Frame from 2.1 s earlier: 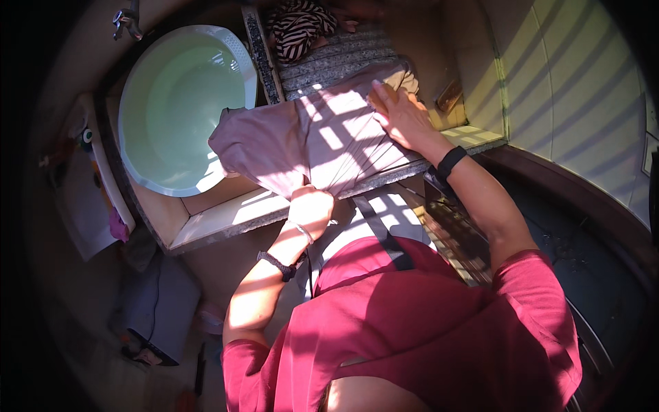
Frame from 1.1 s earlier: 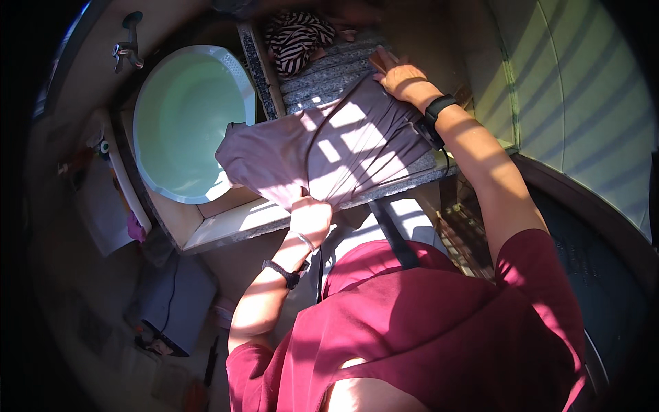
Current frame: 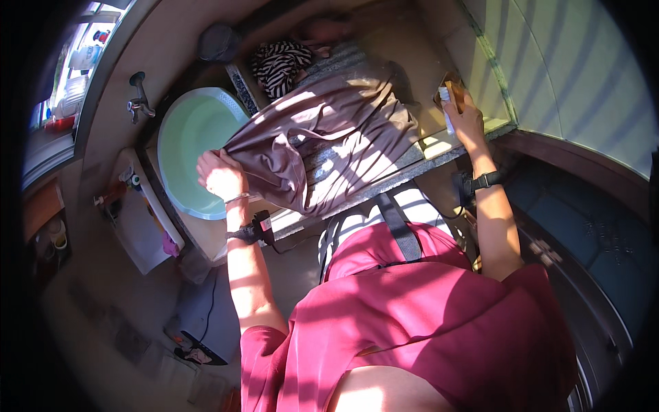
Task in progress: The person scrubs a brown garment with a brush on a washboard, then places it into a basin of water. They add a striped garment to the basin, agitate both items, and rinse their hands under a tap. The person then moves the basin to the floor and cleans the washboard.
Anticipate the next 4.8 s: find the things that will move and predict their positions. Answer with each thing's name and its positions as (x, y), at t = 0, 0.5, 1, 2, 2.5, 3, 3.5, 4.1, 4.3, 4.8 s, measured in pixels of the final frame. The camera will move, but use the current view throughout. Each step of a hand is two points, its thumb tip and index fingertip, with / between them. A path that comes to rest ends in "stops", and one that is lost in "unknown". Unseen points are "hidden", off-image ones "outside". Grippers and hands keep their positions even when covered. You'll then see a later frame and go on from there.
brown garment: (324, 139) (316, 135) (310, 141) (321, 149) (316, 163) (322, 167) (324, 160) stops
wooden scrub brush with white bristles: (449, 103) (413, 76) (345, 81) (327, 167) (330, 148) (328, 119) (339, 77) (332, 68) (355, 135) (369, 122)
left hand: (227, 152)/(219, 154) (286, 152)/(281, 142) (252, 225)/(254, 219) (316, 222)/(318, 220) (293, 243)/(293, 242) (276, 249)/(278, 249) (331, 188)/(325, 182) (339, 193)/(334, 189) (339, 195)/(335, 192) (343, 196)/(339, 195)
right hand: (444, 102)/(457, 92) (404, 71)/(408, 74) (338, 82)/(347, 82) (340, 166)/(319, 153) (343, 148)/(335, 127) (337, 134)/(324, 113) (340, 96)/(332, 73) (338, 87)/(327, 63) (371, 142)/(343, 127) (382, 133)/(351, 120)

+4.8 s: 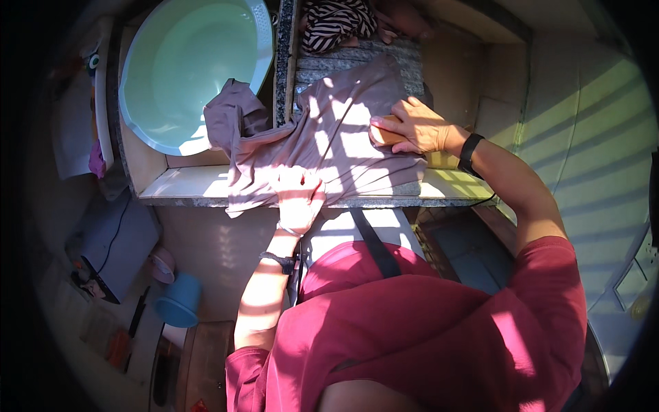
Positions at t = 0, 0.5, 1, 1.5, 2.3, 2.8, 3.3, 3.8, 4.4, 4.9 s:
wooden scrub brush with white bristles: (388, 131) (373, 95) (381, 63) (432, 89) (325, 99) (370, 58) (477, 64) (376, 128) (432, 112) (418, 71)
left hand: (321, 188)/(318, 185) (322, 190)/(319, 187) (323, 190)/(320, 185) (323, 189)/(320, 184) (322, 186)/(318, 183) (264, 134)/(262, 126) (224, 161)/(221, 158) (287, 208)/(300, 202) (267, 204)/(279, 198) (277, 198)/(282, 196)
right hand: (394, 148)/(372, 117) (379, 117)/(367, 85) (373, 85)/(381, 52) (410, 93)/(433, 73) (332, 110)/(329, 77) (370, 73)/(385, 47) (469, 81)/(481, 58) (368, 147)/(384, 120) (415, 119)/(428, 101) (399, 80)/(411, 60)

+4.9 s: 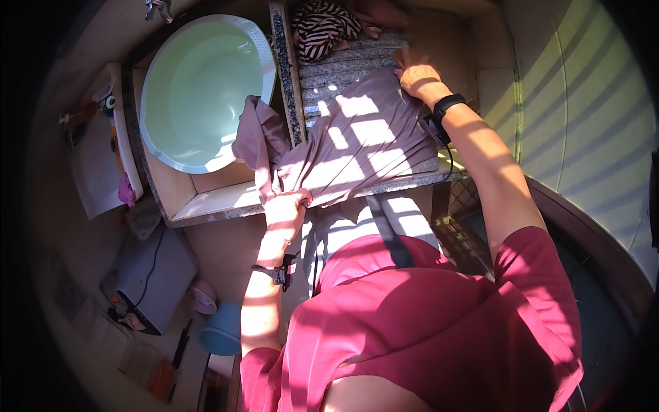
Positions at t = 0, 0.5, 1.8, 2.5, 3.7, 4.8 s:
brown garment: (335, 142) (335, 144) (330, 142) (337, 141) (343, 154) (331, 113)
wooden scrub brush with white bristles: (405, 59) (400, 63) (410, 92) (509, 57) (445, 77) (428, 95)
left hand: (303, 202)/(307, 199) (302, 200)/(305, 200) (304, 203)/(305, 196) (290, 131)/(283, 119) (302, 145)/(304, 136) (280, 151)/(283, 143)
right hand: (390, 72)/(395, 51) (389, 77)/(398, 56) (395, 114)/(402, 95) (509, 72)/(479, 41) (431, 77)/(438, 58) (415, 117)/(428, 99)

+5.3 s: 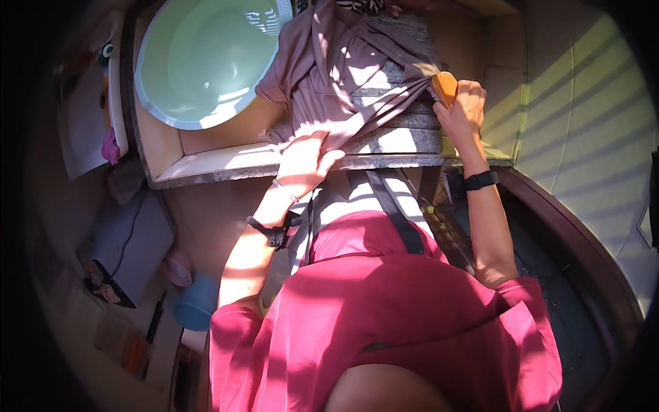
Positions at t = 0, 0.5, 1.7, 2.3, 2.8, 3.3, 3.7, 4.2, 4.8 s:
brown garment: (342, 74) (342, 76) (398, 46) (381, 84) (369, 82) (372, 89) (404, 103) (396, 92) (389, 91)
wooden scrub brush with white bristles: (445, 89) (422, 55) (480, 55) stops
left hand: (335, 148)/(326, 130) (310, 141)/(303, 112) (358, 84)/(354, 71) (359, 72)/(353, 57) (379, 75)/(368, 58) (380, 79)/(365, 80) (413, 80)/(391, 45) (401, 83)/(387, 63) (391, 75)/(384, 60)
right hand: (429, 100)/(444, 83) (400, 68)/(422, 43) (436, 50)/(426, 46) (444, 87)/(451, 57) (379, 76)/(383, 72) (380, 78)/(385, 72) (406, 65)/(410, 67) (406, 78)/(413, 65) (399, 75)/(403, 61)

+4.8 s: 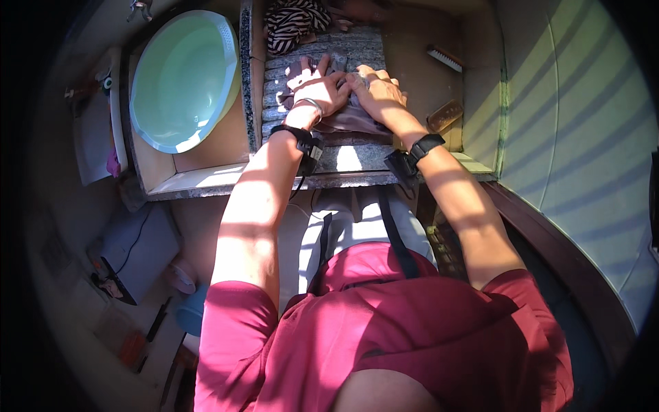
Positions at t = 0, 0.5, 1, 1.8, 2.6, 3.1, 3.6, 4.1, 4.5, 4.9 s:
brown garment: (345, 108) (338, 105) (333, 122) (330, 116) (329, 106) (328, 112) (323, 116) (327, 116) (322, 112) (314, 123)
left hand: (346, 92)/(342, 76) (349, 116)/(344, 96) (349, 126)/(342, 107) (340, 102)/(330, 96) (337, 88)/(331, 71) (328, 89)/(315, 74) (320, 98)/(311, 95) (327, 101)/(321, 98) (327, 97)/(321, 90) (330, 117)/(320, 110)
right hand: (349, 90)/(358, 76) (348, 112)/(353, 99) (352, 120)/(354, 111) (345, 97)/(353, 84) (340, 79)/(345, 71) (341, 87)/(345, 81) (325, 90)/(328, 83) (335, 92)/(338, 90) (340, 96)/(345, 91) (334, 102)/(337, 100)

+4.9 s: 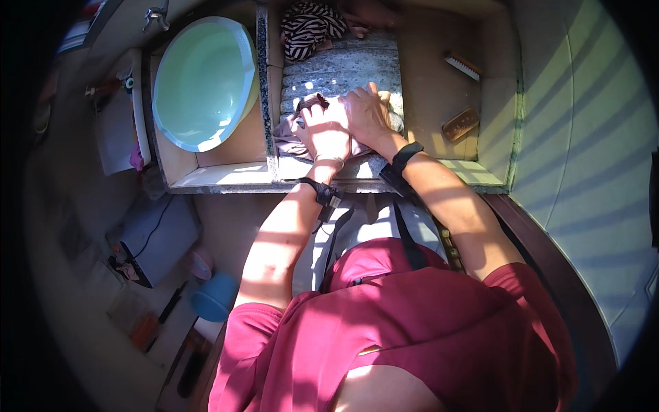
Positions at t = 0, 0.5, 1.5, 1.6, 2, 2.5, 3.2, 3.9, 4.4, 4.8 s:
brown garment: (329, 129) (330, 120) (201, 103) (201, 95) (208, 84) stops
black and white striped garment: (312, 30) (312, 30) (307, 33) (311, 32) (357, 136) (367, 136) (366, 140) (360, 131) (364, 126) (240, 88)
left hand: (342, 125)/(333, 118) (339, 115)/(331, 109) (188, 112)/(171, 108) (214, 110)/(195, 102) (344, 97)/(328, 76) (360, 111)/(354, 98) (357, 121)/(356, 114) (347, 101)/(342, 94) (346, 96)/(343, 101) (177, 110)/(192, 106)
right hand: (345, 112)/(348, 109) (345, 110)/(350, 106) (330, 38)/(321, 14) (333, 38)/(319, 20) (386, 115)/(364, 104) (360, 105)/(365, 98) (359, 129)/(367, 119) (349, 90)/(356, 89) (342, 82)/(354, 76) (365, 37)/(369, 11)

